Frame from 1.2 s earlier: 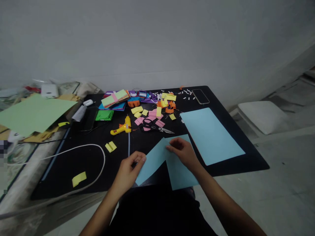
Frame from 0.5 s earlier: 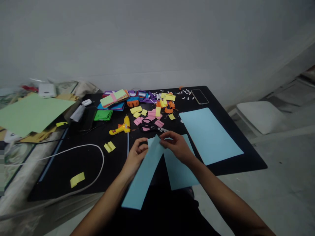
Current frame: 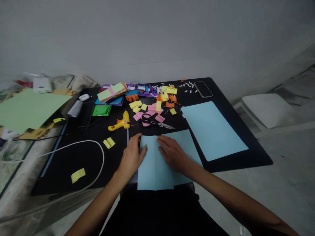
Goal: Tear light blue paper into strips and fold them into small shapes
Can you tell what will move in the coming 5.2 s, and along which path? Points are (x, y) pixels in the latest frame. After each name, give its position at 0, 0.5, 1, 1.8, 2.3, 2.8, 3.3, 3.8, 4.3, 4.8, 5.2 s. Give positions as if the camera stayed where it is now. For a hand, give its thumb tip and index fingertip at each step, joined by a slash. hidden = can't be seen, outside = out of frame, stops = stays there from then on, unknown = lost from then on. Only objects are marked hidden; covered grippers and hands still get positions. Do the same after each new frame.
light blue paper strip: (148, 163) (150, 166) (150, 167) (153, 168) (153, 168) (149, 164) (147, 152) (146, 153) (144, 154) (144, 159) (141, 113)
light blue paper strip: (164, 164) (167, 167) (166, 167) (167, 166) (167, 165) (165, 161) (162, 151) (163, 151) (163, 151) stops
left hand: (144, 145)/(142, 134) (151, 151)/(154, 139) (151, 151)/(154, 139) (151, 152)/(154, 139) (151, 152)/(153, 139) (150, 148)/(150, 137) (150, 153)/(147, 140) (147, 153)/(146, 140) (144, 154)/(144, 141) (143, 157)/(144, 149) (123, 105)/(121, 91)
right hand: (161, 147)/(155, 140) (162, 151)/(152, 140) (160, 150)/(154, 137) (159, 150)/(153, 137) (159, 150)/(154, 137) (161, 148)/(154, 135) (159, 151)/(154, 140) (160, 151)/(155, 139) (160, 151)/(155, 140) (159, 147)/(156, 140) (152, 101)/(156, 90)

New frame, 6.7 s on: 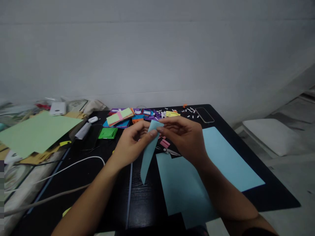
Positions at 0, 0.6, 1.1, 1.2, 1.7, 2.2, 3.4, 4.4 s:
light blue paper strip: (150, 148) (146, 151) (142, 152) (141, 153) (140, 155) (140, 156) (138, 157) (146, 155)
left hand: (157, 132)/(158, 131) (154, 128)/(154, 132) (154, 128)/(152, 133) (154, 130)/(152, 133) (153, 132)/(153, 135) (153, 134)/(153, 137) (154, 133)/(154, 136) (152, 128)/(154, 132)
right hand: (158, 129)/(159, 122) (155, 132)/(157, 124) (156, 134)/(155, 125) (155, 134)/(155, 127) (154, 136)/(155, 129) (154, 137)/(155, 130) (155, 137)/(155, 131) (156, 132)/(160, 135)

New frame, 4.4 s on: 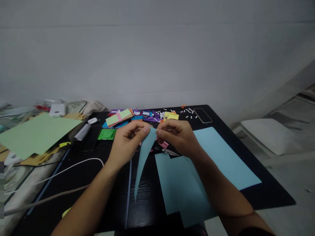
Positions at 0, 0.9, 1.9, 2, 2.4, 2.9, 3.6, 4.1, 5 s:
light blue paper strip: (144, 155) (146, 153) (161, 150) (160, 151) (163, 152) (166, 157) (167, 156) (167, 156) (162, 149)
left hand: (150, 128)/(152, 132) (158, 133)/(157, 136) (155, 136)/(148, 142) (154, 135)/(149, 140) (156, 135)/(151, 141) (150, 136)/(150, 128) (150, 137)/(151, 130) (149, 138)/(151, 130) (148, 133)/(146, 139)
right hand: (154, 132)/(158, 135) (156, 124)/(159, 128) (152, 131)/(154, 128) (153, 130)/(156, 126) (152, 131)/(155, 125) (153, 132)/(154, 127) (153, 136)/(154, 127) stops

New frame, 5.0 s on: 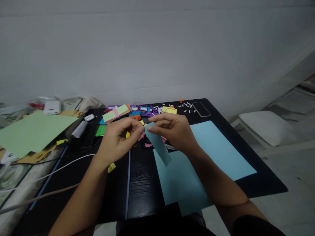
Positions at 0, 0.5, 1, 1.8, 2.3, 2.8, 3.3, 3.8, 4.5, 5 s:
light blue paper strip: (158, 144) (162, 148) (166, 158) (160, 177) (160, 173) (159, 175) (163, 174) stops
left hand: (145, 128)/(142, 134) (144, 128)/(142, 133) (141, 137)/(140, 140) (140, 172)/(140, 177) (149, 181)/(154, 171) (153, 185)/(160, 177) (165, 188)/(162, 173) (151, 189)/(147, 174) (151, 188)/(147, 173) (177, 192)/(173, 174)
right hand: (147, 130)/(148, 122) (149, 123)/(151, 129) (146, 143)/(151, 147) (177, 170)/(183, 178) (170, 178)/(164, 178) (170, 179)/(164, 181) (180, 180)/(174, 176) (176, 178)/(172, 176) (178, 179)/(176, 177) (180, 179)/(175, 176)

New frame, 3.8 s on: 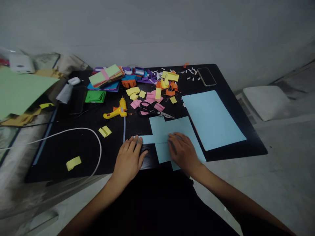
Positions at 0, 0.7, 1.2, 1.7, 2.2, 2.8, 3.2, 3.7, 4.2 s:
left hand: (146, 151)/(142, 139) (145, 150)/(142, 138) (169, 153)/(167, 139) (143, 150)/(139, 136) (143, 150)/(139, 137) (143, 149)/(139, 136) (158, 138)/(156, 140) (140, 134)/(139, 136) (140, 140)/(140, 132)
right hand: (170, 142)/(166, 141) (172, 143)/(170, 142) (173, 143)/(169, 141) (174, 141)/(170, 141) (150, 134)/(152, 136) (178, 131)/(180, 136) (167, 135)/(166, 136) (167, 136)/(166, 137) (164, 140)/(163, 134)

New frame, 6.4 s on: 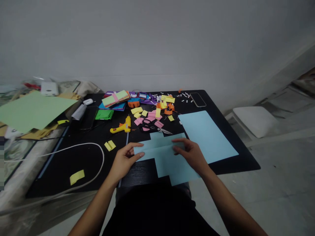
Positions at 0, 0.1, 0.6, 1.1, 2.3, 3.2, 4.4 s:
light blue paper strip: (159, 147) (159, 146) (160, 145) (153, 160) (150, 169) (147, 160) (152, 146)
left hand: (143, 153)/(143, 147) (143, 152)/(142, 147) (140, 151)/(142, 150) (144, 155)/(144, 157) (156, 166)/(153, 173) (158, 155)/(156, 151) (151, 134)/(142, 133)
right hand: (172, 146)/(171, 142) (172, 147)/(171, 140) (174, 146)/(174, 141) (157, 158)/(156, 161) (165, 154)/(164, 155) (155, 143)/(158, 144) (150, 145)/(153, 139)

